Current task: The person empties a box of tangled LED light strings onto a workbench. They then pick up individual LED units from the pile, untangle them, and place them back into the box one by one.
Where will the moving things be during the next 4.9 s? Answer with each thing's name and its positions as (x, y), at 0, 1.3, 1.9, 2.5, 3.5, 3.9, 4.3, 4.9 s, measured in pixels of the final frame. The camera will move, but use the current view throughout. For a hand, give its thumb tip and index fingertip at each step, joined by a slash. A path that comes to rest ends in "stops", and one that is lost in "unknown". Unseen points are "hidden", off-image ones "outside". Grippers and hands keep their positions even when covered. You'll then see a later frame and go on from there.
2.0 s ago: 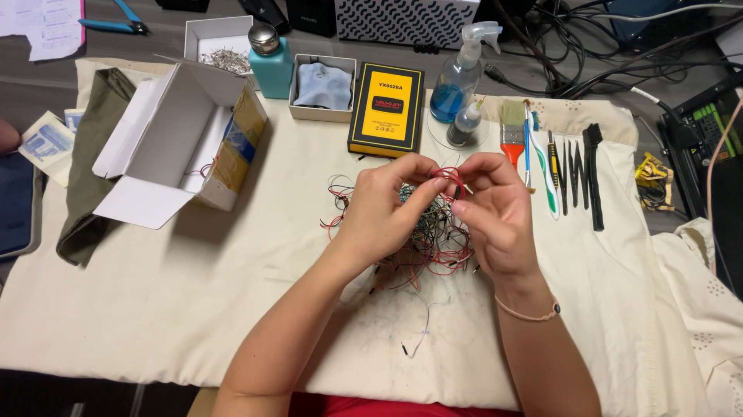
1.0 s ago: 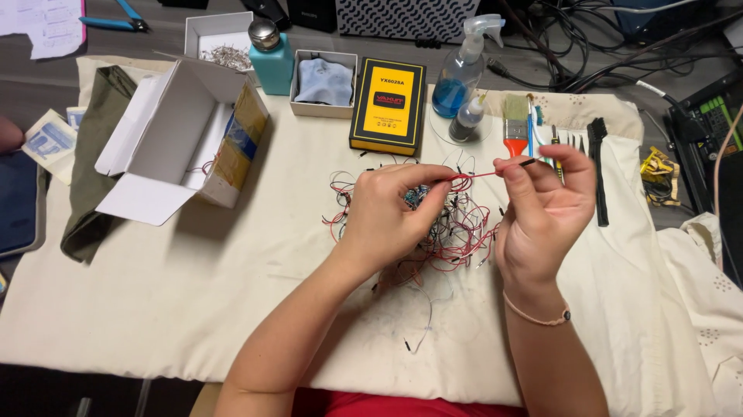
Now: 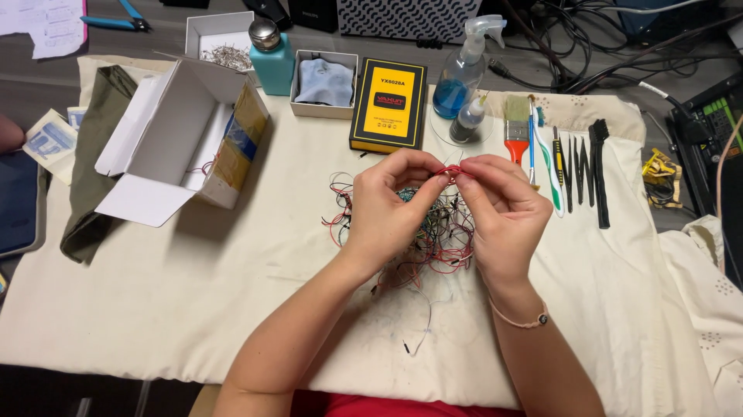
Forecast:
red LED wire: (450, 173) (458, 180) (453, 179) (448, 169) (433, 159) (360, 106) (153, 111) (203, 142)
left hand: (444, 177)/(443, 166) (448, 183)/(450, 170) (438, 176)/(440, 172) (437, 176)/(435, 170) (422, 165)/(419, 151) (347, 118)/(335, 106) (146, 122)/(150, 124) (315, 107)/(305, 99)
right hand: (459, 175)/(467, 164) (474, 166)/(478, 161) (462, 181)/(471, 161) (457, 177)/(470, 161) (466, 171)/(469, 157) (484, 167)/(485, 140) (440, 190)/(442, 171) (434, 207)/(440, 218)

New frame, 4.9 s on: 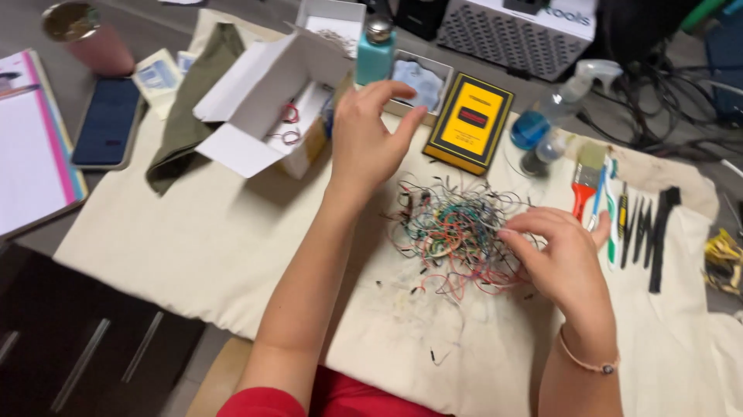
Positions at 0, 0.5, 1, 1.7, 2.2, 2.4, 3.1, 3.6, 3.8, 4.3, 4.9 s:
white LED wire: hidden (567, 204) (676, 194) (517, 148) (581, 200) (554, 204) (527, 238) (573, 229) (523, 186) (517, 196) (524, 223)
left hand: (422, 107)/(414, 98) (519, 211)/(512, 224) (483, 186)/(500, 182) (434, 107)/(444, 134) (449, 200)/(432, 219) (467, 193)/(416, 218) (504, 179)/(517, 164) (521, 256)/(528, 273) (516, 194)/(536, 195) (511, 185)/(524, 176) (524, 242)/(545, 243)
right hand: (501, 230)/(503, 242) (639, 214)/(607, 221) (720, 225)/(686, 213) (592, 217)/(581, 203) (720, 208)/(714, 210) (651, 213)/(646, 209) (586, 327)/(574, 330) (648, 201)/(649, 195) (551, 209)/(548, 204) (543, 252)/(537, 247) (540, 199)/(536, 200)

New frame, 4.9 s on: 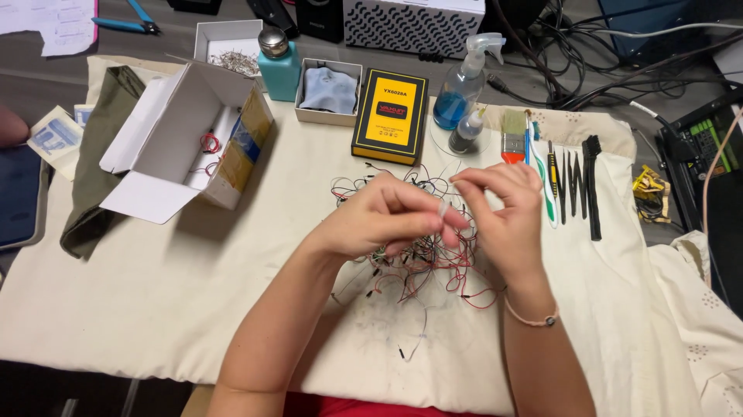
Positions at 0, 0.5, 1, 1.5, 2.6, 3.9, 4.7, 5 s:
white LED wire: (443, 206) (438, 190) (442, 209) (437, 215) (453, 193) (442, 187) (452, 203) (444, 184)
left hand: (440, 227)/(460, 223) (431, 200)/(446, 197) (438, 218)/(446, 229) (426, 229)/(436, 230) (436, 199)/(444, 193) (433, 190)/(443, 187) (440, 205)/(450, 199) (435, 184)/(439, 176)
right hand: (458, 179)/(454, 181) (459, 195)/(456, 193) (446, 209)/(443, 199) (446, 225)/(437, 205) (451, 191)/(469, 179) (443, 185)/(439, 196) (465, 180)/(482, 168) (453, 190)/(446, 175)

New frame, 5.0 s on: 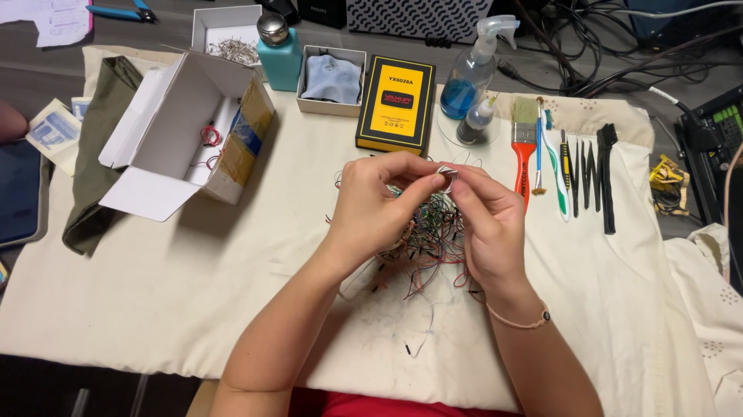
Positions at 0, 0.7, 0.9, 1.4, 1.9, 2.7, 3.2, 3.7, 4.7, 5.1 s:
white LED wire: (447, 176) (449, 183) (443, 186) (441, 183) (436, 207) hidden hidden hidden hidden hidden
dark brown LED wire: hidden hidden hidden hidden hidden hidden hidden (464, 185) (505, 147) (456, 138)
left hand: (438, 176)/(442, 168) (430, 187)/(439, 183) (426, 184)/(434, 181) (426, 186)/(428, 186) (425, 206)/(433, 194) (142, 110)/(139, 114) (243, 106)/(198, 82) (455, 200)/(468, 184) (401, 139)/(414, 148) (321, 95)/(338, 106)
right hand: (457, 182)/(449, 166) (455, 184)/(463, 169) (451, 192)/(452, 178) (454, 188)/(458, 178) (450, 224)/(445, 214) (506, 202)/(506, 236) (442, 215)/(442, 200) (469, 181)/(463, 176) (639, 152)/(618, 164) (596, 152)/(582, 158)

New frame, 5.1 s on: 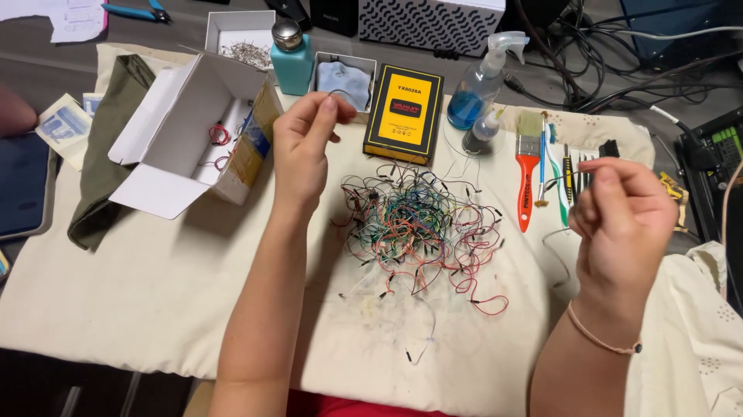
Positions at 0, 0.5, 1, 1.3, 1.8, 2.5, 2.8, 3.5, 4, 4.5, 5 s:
dark brown LED wire: (464, 148) (394, 136) (461, 182) (480, 176) (476, 214) (468, 208) (478, 258) (466, 226) (468, 249) (446, 169) (478, 229)
left hand: (333, 101)/(349, 112) (369, 123)/(389, 143) (443, 180)/(452, 186) (475, 205)/(479, 187) (472, 222)/(483, 222) (457, 208)/(468, 199) (475, 274)/(484, 292) (455, 228)/(457, 233) (467, 279)/(488, 279) (457, 186)/(465, 180) (479, 246)/(472, 266)
right hand: (600, 167)/(587, 173) (519, 169)/(524, 144) (459, 204)/(453, 200) (496, 188)/(477, 187) (511, 191)/(506, 158) (491, 238)/(477, 243) (505, 219)/(486, 225) (477, 241)/(467, 241) (512, 189)/(500, 192) (433, 238)/(423, 231) (485, 218)/(473, 210)

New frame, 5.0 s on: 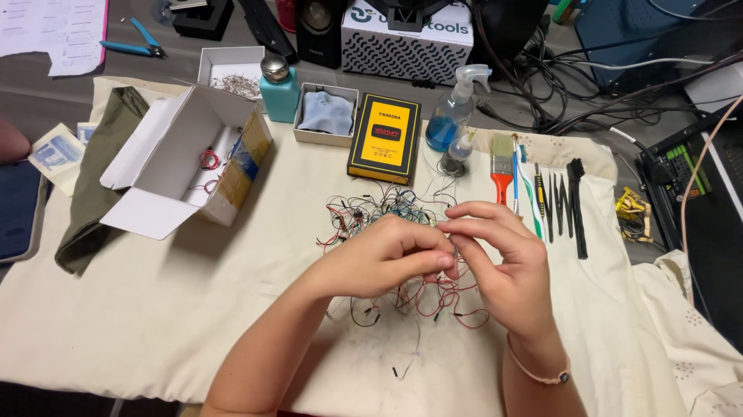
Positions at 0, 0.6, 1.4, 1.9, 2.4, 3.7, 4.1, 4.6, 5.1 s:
dark brown LED wire: (450, 243) (444, 249) (439, 217) (436, 218) (443, 221) (442, 201) (445, 204) (440, 201) (438, 223)
left hand: (451, 259)/(446, 278) (437, 256)/(440, 243) (427, 217)/(434, 210) (424, 213)/(430, 207) (432, 216)/(439, 211) (425, 200)/(429, 189) (429, 207)/(439, 197) (424, 201)/(433, 195) (435, 213)/(445, 204)
right hand: (456, 233)/(444, 226) (452, 253)/(452, 241) (448, 224)/(442, 216) (447, 223)/(446, 210) (425, 240)/(454, 201) (446, 217)/(450, 202) (458, 211)/(476, 193) (448, 213)/(463, 196) (453, 224)/(446, 231)

